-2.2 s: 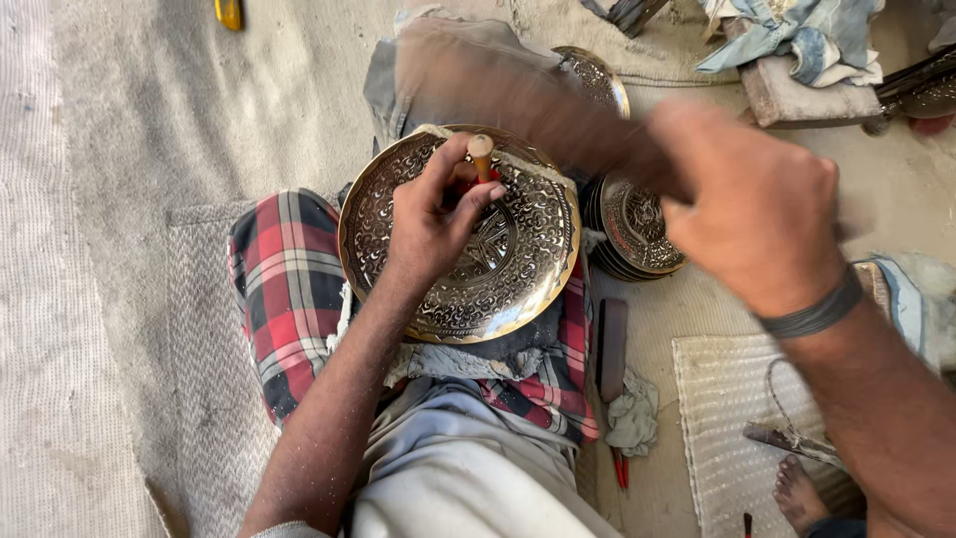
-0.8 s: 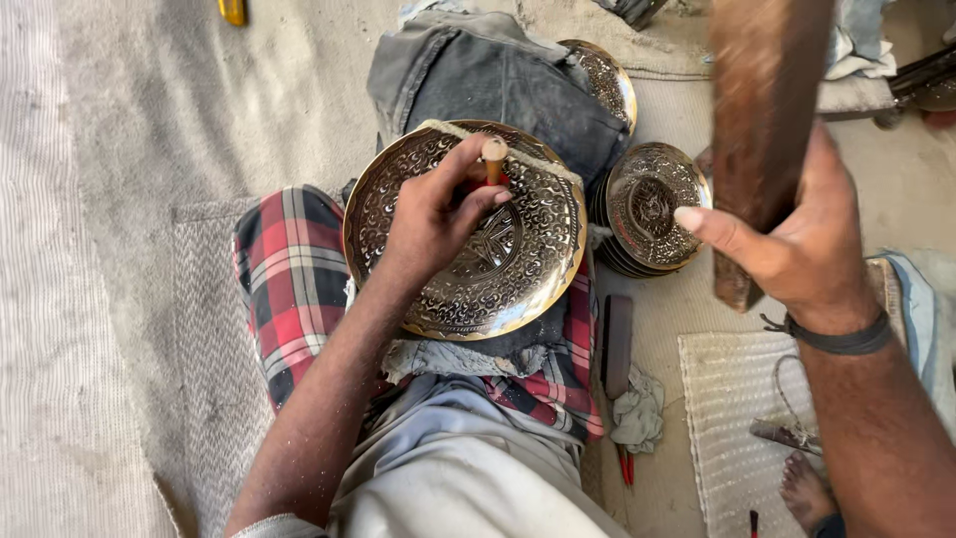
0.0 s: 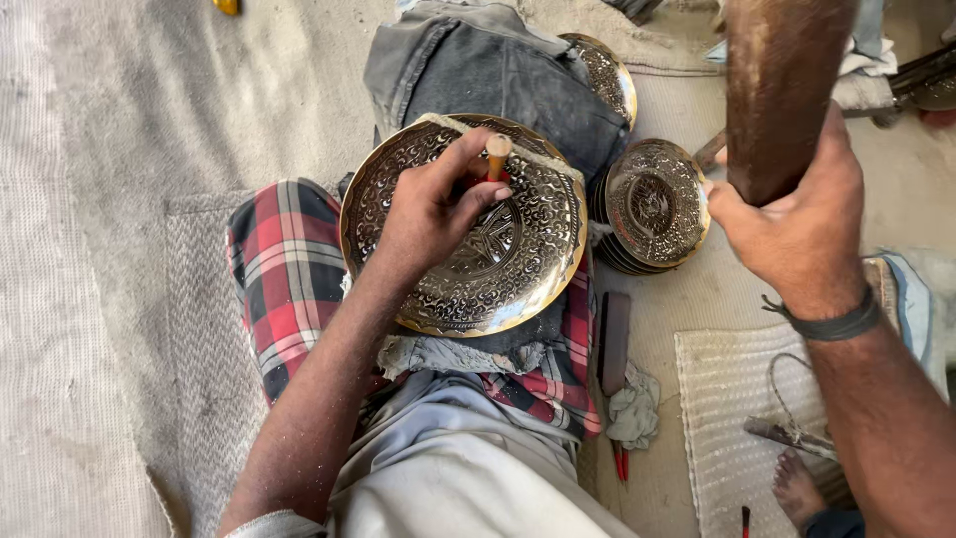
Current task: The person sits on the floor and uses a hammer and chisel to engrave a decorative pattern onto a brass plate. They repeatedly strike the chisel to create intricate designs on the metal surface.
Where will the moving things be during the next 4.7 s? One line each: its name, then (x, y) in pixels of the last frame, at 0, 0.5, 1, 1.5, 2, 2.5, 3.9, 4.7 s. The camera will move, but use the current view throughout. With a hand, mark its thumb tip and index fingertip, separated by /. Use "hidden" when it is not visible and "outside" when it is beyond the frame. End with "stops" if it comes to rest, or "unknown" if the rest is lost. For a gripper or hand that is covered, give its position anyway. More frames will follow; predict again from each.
wooden mallet stick: (780, 90) (688, 164) (699, 168) (702, 154) (657, 134) (654, 152) (689, 194) (695, 157)
orange and red chisel: (496, 166) (504, 172) (501, 174) (488, 175) (491, 177) (488, 178) (499, 186) (506, 185)
left hand: (501, 193)/(496, 136) (508, 204)/(500, 141) (506, 200)/(500, 139) (495, 198)/(479, 137) (497, 201)/(486, 142) (494, 206)/(485, 145) (503, 218)/(508, 160) (506, 218)/(517, 156)
right hand: (706, 197)/(735, 130) (715, 189)/(740, 129) (714, 187)/(721, 141) (730, 179)/(703, 113) (695, 197)/(692, 112) (693, 210)/(726, 106) (693, 222)/(705, 138) (675, 228)/(719, 153)

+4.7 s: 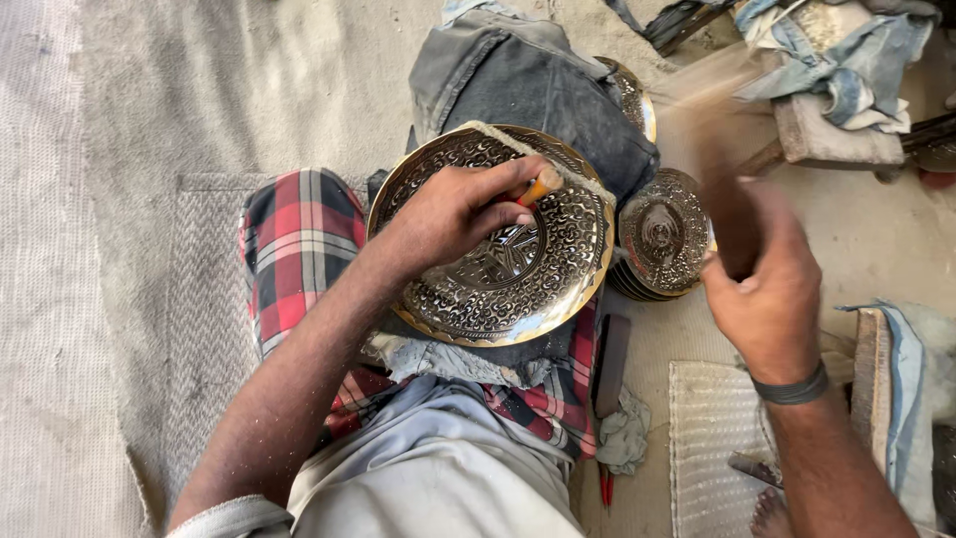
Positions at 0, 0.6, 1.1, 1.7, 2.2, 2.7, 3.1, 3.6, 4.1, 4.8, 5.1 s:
wooden mallet stick: (724, 187) (745, 180) (637, 241) (680, 302) (637, 271) (659, 192) (661, 204) (653, 198) (656, 199) (700, 187) (662, 207)
orange and red chisel: (533, 193) (530, 194) (514, 197) (479, 188) (541, 184) (531, 177) (531, 171) (529, 174) (524, 178) stops
left hand: (530, 226)/(547, 166) (527, 225)/(547, 170) (509, 225)/(525, 183) (484, 222)/(474, 164) (533, 217)/(562, 155) (526, 210)/(544, 145) (530, 206)/(542, 140) (532, 204)/(544, 143) (527, 208)/(543, 148) (527, 209)/(544, 156) (521, 214)/(541, 159)
right hand: (695, 254)/(750, 186) (693, 253)/(749, 196) (652, 307)/(687, 244) (588, 328)/(629, 300) (625, 315)/(685, 276) (685, 250)/(721, 189) (690, 278)/(724, 204) (693, 270)/(717, 196) (677, 270)/(710, 207) (689, 270)/(724, 204) (668, 278)/(715, 225)

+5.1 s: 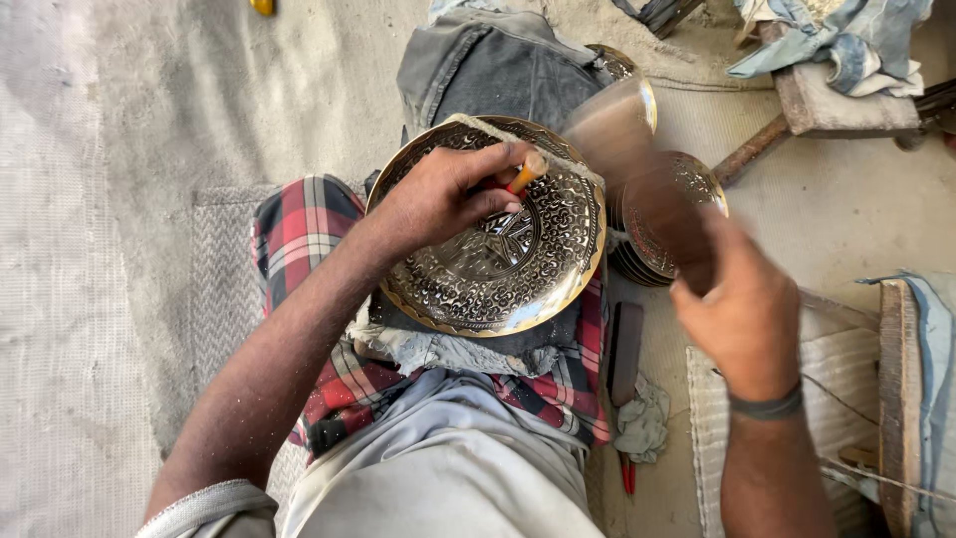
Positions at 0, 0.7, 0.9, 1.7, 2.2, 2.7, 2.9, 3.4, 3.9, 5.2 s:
wooden mallet stick: (657, 194) (721, 269) (660, 230) (676, 160) (731, 162) (689, 257) (682, 229) (740, 241) (671, 229) (709, 279)
orange and red chisel: (520, 179) (554, 183) (561, 190) (522, 160) (531, 170) (549, 180) (562, 186) (568, 186) (564, 190) (558, 210)
left hand: (516, 210)/(531, 154) (543, 201)/(579, 161) (554, 204)/(594, 167) (527, 185)/(532, 135) (534, 196)/(550, 146) (545, 202)/(570, 149) (555, 201)/(586, 159) (554, 208)/(592, 162) (550, 209)/(588, 167) (543, 230)/(594, 193)
right hand: (668, 265)/(712, 208) (632, 298)/(686, 268) (635, 288)/(688, 249) (711, 227)/(732, 164) (699, 254)/(744, 186) (637, 311)/(679, 272) (675, 290)/(716, 237) (661, 286)/(715, 244) (647, 289)/(683, 242) (640, 305)/(688, 274)

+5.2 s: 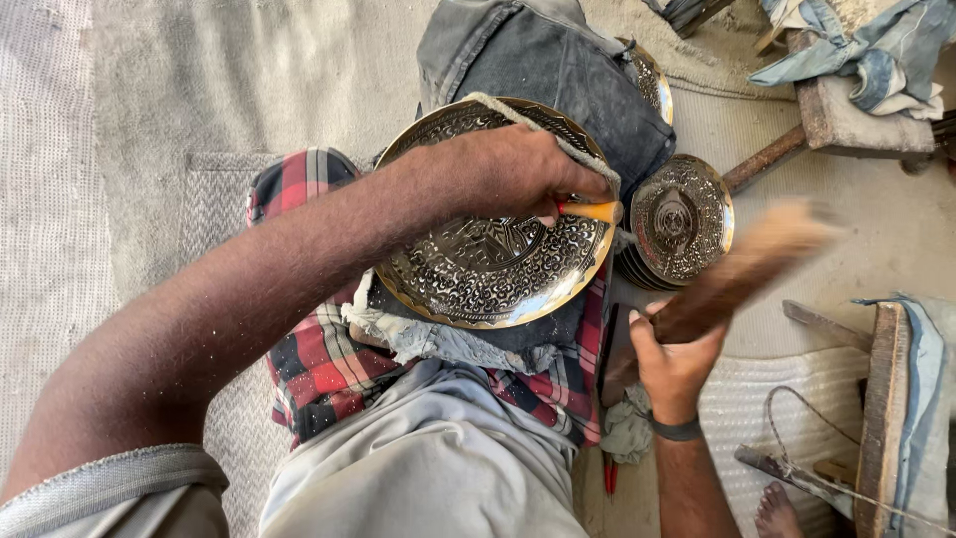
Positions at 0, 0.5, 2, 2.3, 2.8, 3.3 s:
wooden mallet stick: (717, 296) (659, 269) (617, 234) (617, 239) (687, 280) (723, 216)
orange and red chisel: (578, 211) (569, 215) (440, 27) (435, 39) (551, 160) (554, 165)
left hand: (561, 230)/(617, 198) (551, 230)/(604, 199) (449, 32)/outside (468, 66)/(429, 8) (553, 183)/(556, 123) (555, 186)/(561, 125)
right hand: (645, 315)/(697, 289) (633, 317)/(673, 281) (573, 284)/(614, 246) (567, 296)/(607, 265) (613, 295)/(663, 281) (731, 226)/(733, 186)

